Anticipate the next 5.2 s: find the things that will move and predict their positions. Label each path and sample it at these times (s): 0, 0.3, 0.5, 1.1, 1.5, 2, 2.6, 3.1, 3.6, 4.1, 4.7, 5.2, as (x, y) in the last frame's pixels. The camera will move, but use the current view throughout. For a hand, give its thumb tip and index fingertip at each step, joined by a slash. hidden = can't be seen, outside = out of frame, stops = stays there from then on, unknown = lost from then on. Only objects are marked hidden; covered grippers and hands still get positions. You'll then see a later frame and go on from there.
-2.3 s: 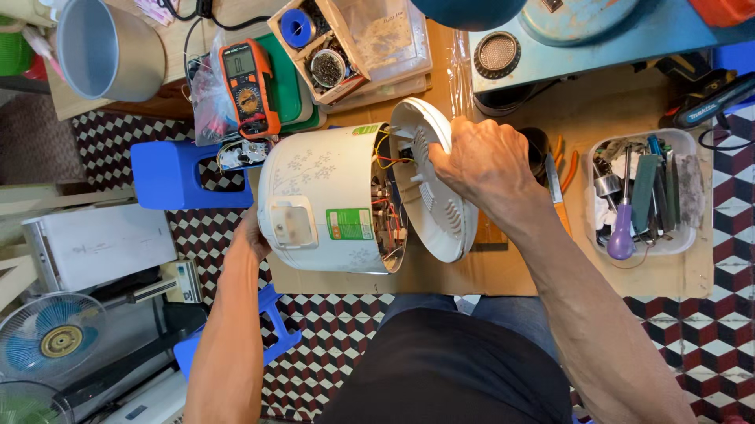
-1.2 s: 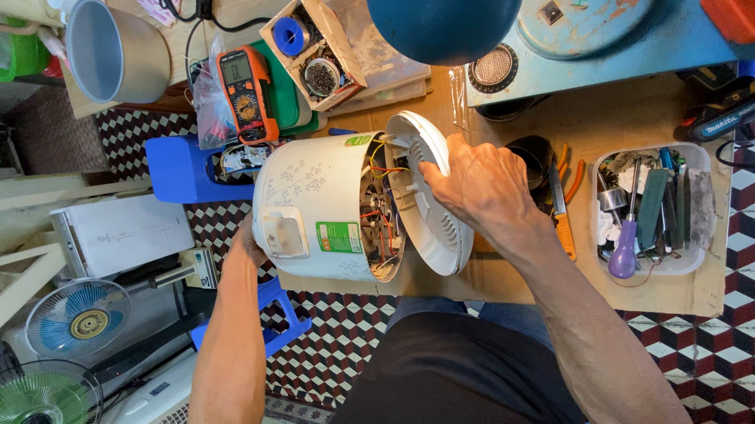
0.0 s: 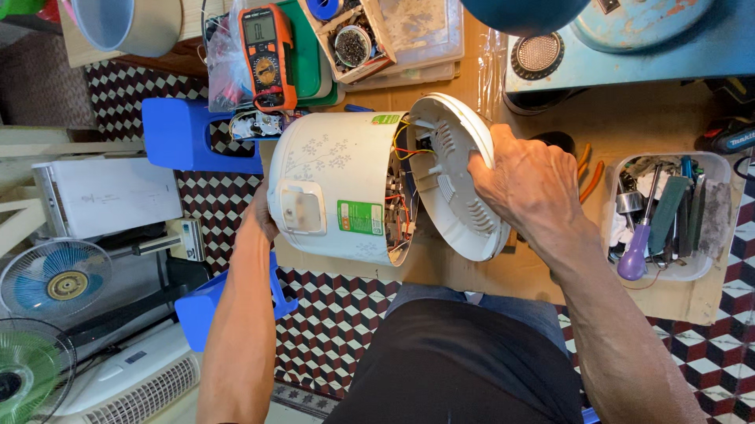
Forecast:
round white vented cooker base cover: (458, 177) (456, 180) (456, 185) (462, 169) (466, 154) (478, 149) (474, 144) (468, 137) (493, 129) (486, 134) (477, 145) (479, 143)
left hand: (283, 168)/(299, 170) (284, 170)/(301, 174) (277, 178)/(290, 188) (450, 221)/(447, 207) (437, 148)/(430, 137) (429, 134)/(434, 131) (434, 203)/(448, 195) (454, 191)/(458, 179) (443, 169)/(454, 164) (431, 159)/(457, 150) (429, 172)/(450, 164) (424, 171)/(449, 163)
right hand: (477, 154)/(499, 151) (486, 164)/(499, 155) (488, 173)/(500, 161) (491, 143)/(509, 139) (496, 123)/(508, 127) (513, 125)/(530, 125) (516, 96)/(534, 118) (478, 100)/(508, 63) (542, 131)/(554, 55) (538, 127)/(548, 60) (517, 140)/(533, 70) (518, 141)/(535, 72)

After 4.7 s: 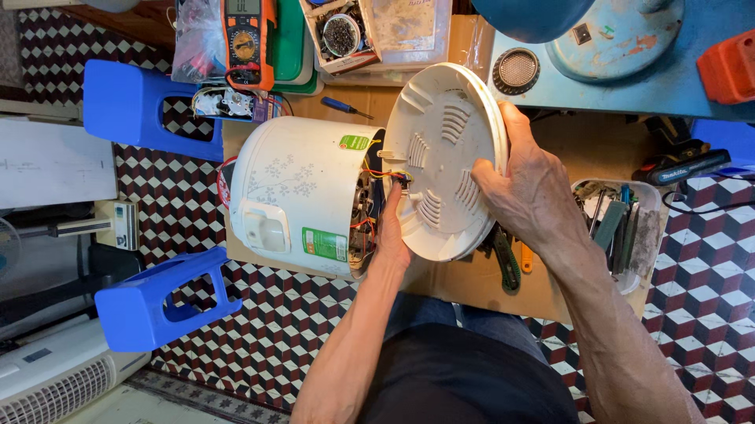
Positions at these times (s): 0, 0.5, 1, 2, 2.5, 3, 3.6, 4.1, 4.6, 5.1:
round white vented cooker base cover: (444, 163) (445, 160) (450, 158) (482, 154) (482, 155) (467, 156) (440, 151) (458, 155) (479, 157) (482, 154)
knife with orange handle: (526, 254) (526, 254) (526, 254) (526, 254) (526, 254) (526, 254) (526, 254) (530, 219) (642, 239) (399, 184)
left hand: (395, 183)/(415, 177) (390, 182)/(415, 177) (390, 183)/(417, 180) (391, 181)/(386, 173) (388, 188)/(384, 175) (396, 197)/(414, 188) (394, 190)/(417, 184) (392, 187)/(416, 183) (392, 188)/(407, 180) (390, 183)/(398, 177)
right hand: (483, 163)/(501, 99) (483, 164)/(503, 102) (497, 150)/(511, 93) (404, 169)/(411, 166) (404, 168)/(410, 172) outside/(731, 167) (608, 250)/(614, 247) (510, 227)/(527, 210) (617, 252)/(637, 234) (444, 202)/(427, 177)

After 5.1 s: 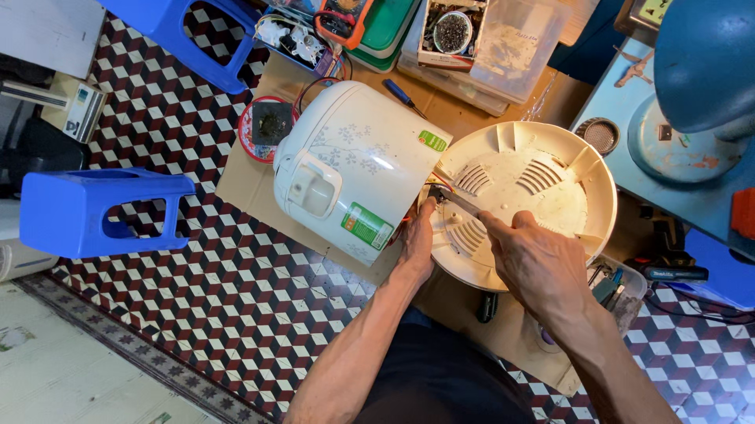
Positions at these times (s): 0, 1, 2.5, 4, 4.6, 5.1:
round white vented cooker base cover: (520, 206) (522, 198) (522, 205) (527, 222) stops
knife with orange handle: (478, 213) (463, 209) (460, 192) (452, 215) (489, 251) (478, 244)
right hand: (495, 241)/(485, 212) (474, 234)/(467, 201) (472, 211)/(480, 213) (466, 249)/(469, 239) (497, 253)/(500, 255) (489, 247)/(486, 251)

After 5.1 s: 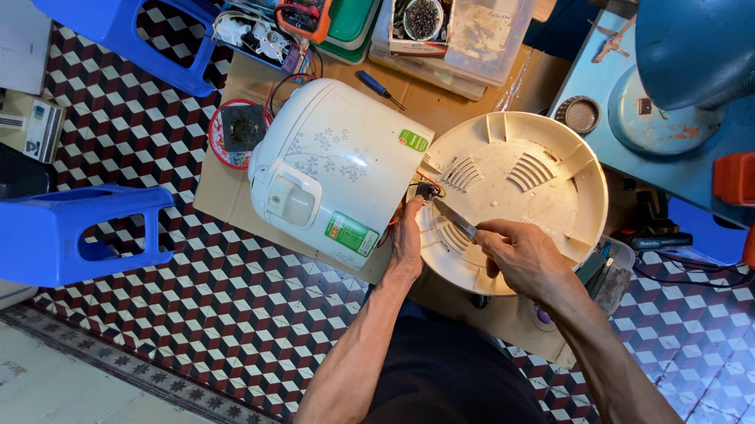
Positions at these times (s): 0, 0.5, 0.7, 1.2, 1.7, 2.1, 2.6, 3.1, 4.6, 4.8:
knife with orange handle: (470, 231) (468, 225) (462, 225) (464, 223) (459, 224) (446, 215) (451, 223) (451, 223) (475, 219) (476, 219)
left hand: (416, 200)/(416, 194) (417, 198)/(413, 185) (416, 197)/(417, 190) (413, 196)/(413, 184) (414, 189)/(407, 182) (416, 186)/(409, 177) (417, 189)/(417, 183) (418, 192)/(415, 183) (419, 193)/(409, 185) (419, 194)/(407, 184)
right hand: (481, 232)/(478, 237) (474, 225)/(471, 225) (466, 227)/(467, 226) (469, 225)/(467, 223) (464, 233)/(467, 228) (452, 239)/(461, 230) (457, 227)/(455, 235) (459, 229)/(446, 240) (482, 230)/(484, 222) (482, 233)/(487, 222)

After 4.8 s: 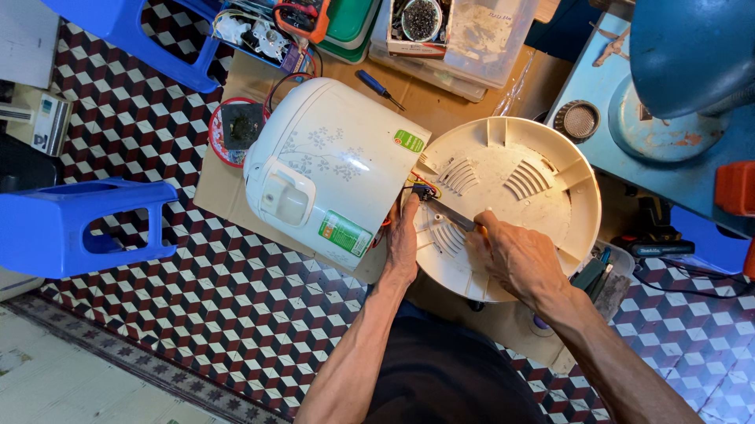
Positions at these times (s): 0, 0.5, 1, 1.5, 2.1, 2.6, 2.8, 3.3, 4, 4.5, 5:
round white vented cooker base cover: (507, 210) (507, 213) (512, 215) (508, 220) (503, 230) (501, 232) (504, 225) (500, 224) (500, 227) (502, 220) (504, 222)
left hand: (412, 199)/(403, 187) (414, 198)/(409, 186) (417, 200)/(408, 187) (415, 202)/(411, 190) (414, 208)/(410, 195) (409, 206)/(414, 198) (409, 206)/(409, 197) (404, 203)/(404, 200) (410, 207)/(407, 202) (417, 204)/(407, 200) (415, 205)/(406, 192)
right hand: (475, 240)/(481, 229) (472, 228)/(473, 238) (467, 229)/(480, 234) (470, 223)/(478, 245) (471, 226)/(495, 253) (467, 228)/(480, 259) (465, 229)/(479, 260) (463, 228)/(482, 250) (467, 229)/(480, 242) (461, 229)/(483, 239) (470, 231)/(480, 255)

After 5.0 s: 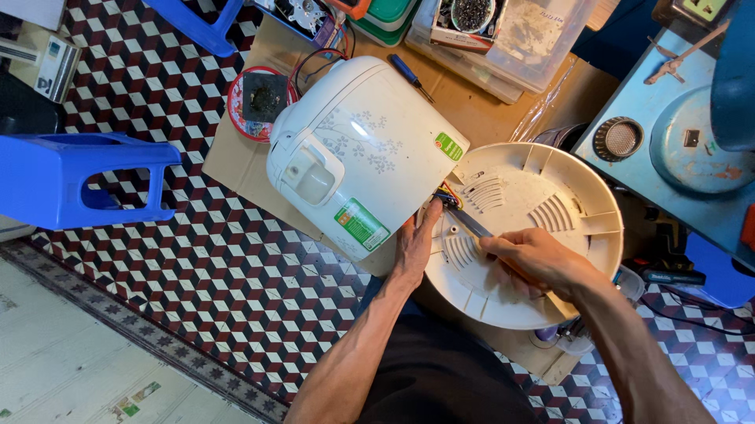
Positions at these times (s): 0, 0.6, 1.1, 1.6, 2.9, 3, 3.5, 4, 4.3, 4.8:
round white vented cooker base cover: (524, 236) (526, 230) (529, 228) (529, 229) (523, 230) (524, 230) (527, 230) (521, 223) (508, 215) (526, 226)
knife with orange handle: (485, 237) (490, 232) (492, 233) (491, 238) (483, 236) (484, 236) (494, 228) (542, 216) (635, 281) (618, 263)
left hand: (435, 207)/(424, 191) (438, 204)/(428, 189) (445, 202)/(430, 185) (442, 201)/(432, 185) (428, 208)/(419, 193) (428, 208)/(419, 193) (430, 207)/(420, 196) (426, 204)/(420, 194) (429, 205)/(443, 202) (409, 244)/(411, 226)
right hand: (488, 240)/(493, 266) (492, 244)/(503, 254) (496, 245)/(507, 254) (490, 249)/(507, 258) (484, 249)/(494, 261) (486, 246)/(495, 256) (508, 238)/(523, 243) (554, 235)/(569, 228) (600, 275)/(624, 277) (566, 272)/(576, 266)

